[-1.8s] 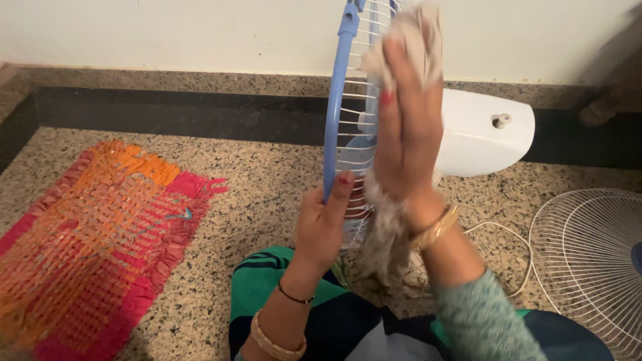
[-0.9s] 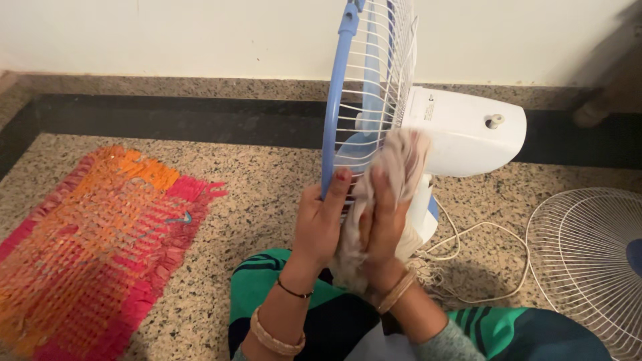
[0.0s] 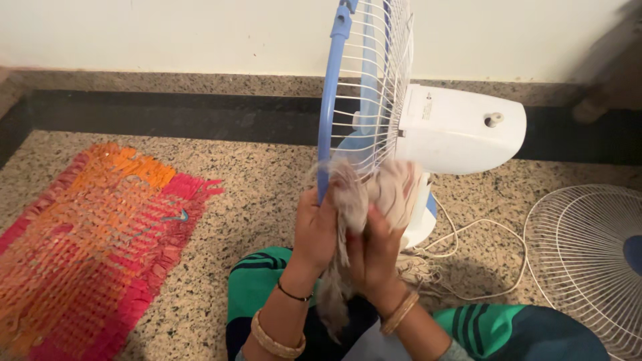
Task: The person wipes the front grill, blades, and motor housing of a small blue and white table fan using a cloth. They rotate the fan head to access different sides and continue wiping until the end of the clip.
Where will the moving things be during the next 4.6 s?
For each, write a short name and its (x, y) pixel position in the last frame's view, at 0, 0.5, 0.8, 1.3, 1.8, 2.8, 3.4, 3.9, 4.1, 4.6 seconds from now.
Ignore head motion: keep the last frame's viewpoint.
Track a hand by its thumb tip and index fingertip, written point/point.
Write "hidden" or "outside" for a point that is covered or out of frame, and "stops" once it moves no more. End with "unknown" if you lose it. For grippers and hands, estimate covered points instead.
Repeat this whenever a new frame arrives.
beige striped cloth: (369, 206) (385, 160) (391, 109) (390, 120) (387, 217) (404, 185) (388, 181) (395, 194) (392, 214) (404, 130)
left hand: (334, 188)/(356, 192) (344, 186)/(356, 207) (352, 187)/(361, 195) (350, 189)/(365, 198) (347, 187)/(362, 193) (347, 185)/(368, 183) (341, 184)/(357, 200) (342, 185)/(362, 200) (342, 185)/(366, 183) (351, 193)/(367, 202)
right hand: (356, 228)/(367, 198) (371, 156)/(373, 120) (405, 45)/outside (387, 63)/(379, 25) (386, 213)/(390, 189) (407, 140)/(407, 119) (362, 190)/(376, 163) (401, 170)/(406, 147) (366, 217)/(375, 193) (390, 143)/(402, 98)

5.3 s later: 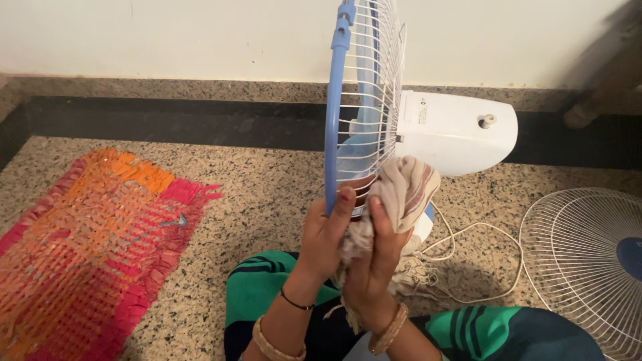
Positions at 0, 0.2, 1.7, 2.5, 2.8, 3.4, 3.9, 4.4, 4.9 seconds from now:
beige striped cloth: (391, 211) (395, 170) (397, 179) (411, 120) (407, 149) (396, 206) (400, 136) (394, 202) (381, 139)
left hand: (346, 193)/(372, 195) (348, 199)/(366, 195) (338, 197)/(355, 217) (346, 201)/(360, 208) (343, 200)/(357, 215) (338, 201)/(360, 195) (339, 198)/(350, 217) (340, 198)/(351, 211) (320, 200)/(364, 193)
right hand: (365, 239)/(375, 201) (360, 196)/(366, 164) (392, 169)/(413, 134) (403, 85)/(427, 42) (411, 44)/(422, 21) (377, 216)/(380, 186) (398, 89)/(406, 47) (381, 211)/(385, 188) (343, 105)/(340, 72)

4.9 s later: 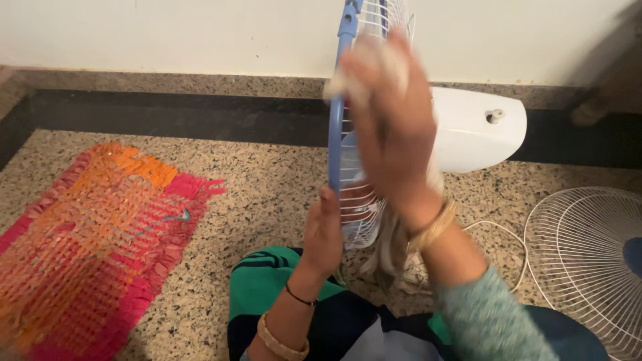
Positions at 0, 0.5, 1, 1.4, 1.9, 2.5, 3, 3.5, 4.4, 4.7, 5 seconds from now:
blue and white table fan: (401, 128) (400, 127) (424, 127) (446, 134) (458, 143) (485, 146) (490, 158) (515, 152) (513, 151) (502, 146) (502, 146)
beige striped cloth: (391, 130) (380, 135) (438, 258) (532, 244) (540, 264) (514, 255) (487, 261) (471, 225) (583, 307) (422, 255) (276, 174)
left hand: (326, 192)/(369, 187) (331, 202)/(372, 195) (403, 205)/(428, 185) (511, 231)/(515, 186) (321, 81)/(324, 68) (318, 110)/(322, 113) (337, 177)/(327, 183) (465, 283)/(436, 276) (498, 328)/(489, 300) (317, 205)/(323, 196) (243, 169)/(261, 156)
right hand: (354, 96)/(353, 62) (355, 132)/(344, 113) (419, 280)/(430, 255) (486, 260)/(552, 234) (553, 258)/(591, 239) outside (543, 236)/(546, 229) (517, 175)/(516, 167) (632, 278)/(563, 241) (523, 264)/(496, 200) (510, 205)/(612, 166)

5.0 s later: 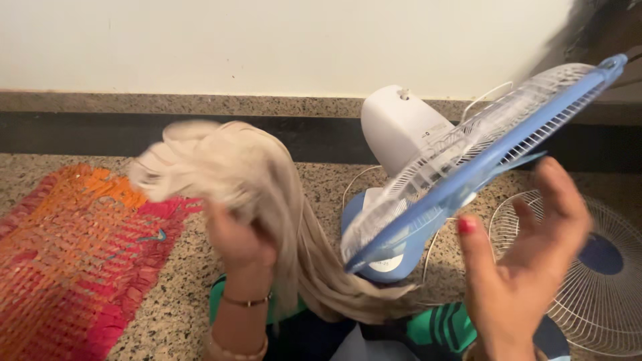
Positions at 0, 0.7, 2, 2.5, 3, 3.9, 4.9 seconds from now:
blue and white table fan: (446, 165) (465, 162) (448, 157) (453, 159) (454, 155) (453, 161) (453, 163)
beige striped cloth: (251, 196) (386, 238) (431, 212) (458, 193) (439, 214) (489, 114) (481, 177)
left hand: (218, 191)/(236, 179) (418, 283)/(430, 276) (466, 256)/(482, 239) (509, 218)/(515, 197) (469, 252)/(477, 236) (509, 113)/(511, 103) (511, 215)/(511, 196)
right hand: (462, 217)/(542, 179) (467, 231)/(490, 156) (565, 192)/(531, 182) (590, 208)/(545, 202) (590, 201)/(546, 192) (592, 206)/(546, 199) (588, 203)/(552, 190)

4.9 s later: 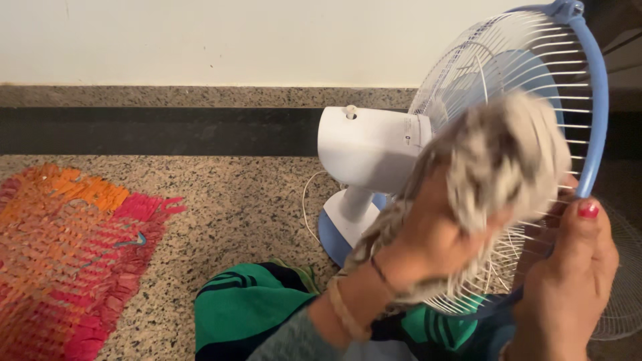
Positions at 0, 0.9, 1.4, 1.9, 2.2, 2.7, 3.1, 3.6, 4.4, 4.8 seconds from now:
blue and white table fan: (451, 160) (460, 161) (452, 159) (436, 146) (422, 146) (430, 138) (440, 131) (431, 135) (422, 133) (425, 134)
beige striped cloth: (481, 175) (438, 265) (327, 186) (329, 201) (336, 207) (337, 209) (370, 224) (434, 163) (391, 155) (378, 164)
left hand: (513, 217)/(513, 196) (453, 288)/(451, 260) (311, 112)/(319, 111) (311, 126)/(322, 119) (320, 162)/(323, 150) (358, 207)/(346, 187) (400, 234)/(385, 202) (372, 179)/(316, 111) (360, 188)/(313, 122) (358, 187)/(318, 123)
right hand: (592, 204)/(552, 188) (592, 220)/(572, 201) (551, 213)/(554, 202) (583, 138)/(572, 136) (582, 89)/(570, 93) (599, 143)/(586, 127) (423, 263)/(438, 236) (449, 174)/(456, 130) (379, 171)/(390, 137) (372, 149)/(378, 120)

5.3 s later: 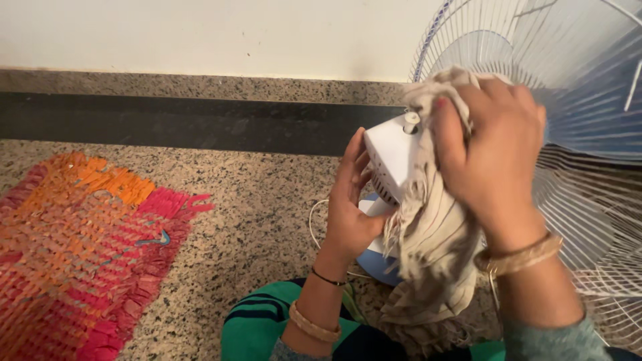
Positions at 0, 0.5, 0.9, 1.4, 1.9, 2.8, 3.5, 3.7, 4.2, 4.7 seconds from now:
beige striped cloth: (441, 191) (426, 184) (430, 185) (424, 186) (447, 195) (449, 192) (440, 182) (446, 177) (444, 194) (452, 189)
left hand: (412, 205)/(363, 129) (403, 201)/(367, 133) (405, 203)/(376, 159) (396, 194)/(374, 155) (417, 209)/(367, 136) (410, 211)/(363, 135) (405, 207)/(357, 132) stops
right hand: (443, 107)/(448, 104) (395, 219)/(391, 190) (365, 179)/(375, 122) (385, 195)/(388, 146) (439, 101)/(430, 84) (467, 145)/(470, 109) (458, 130)/(466, 111) (455, 177)/(478, 130) (440, 204)/(476, 162) (451, 198)/(491, 164)

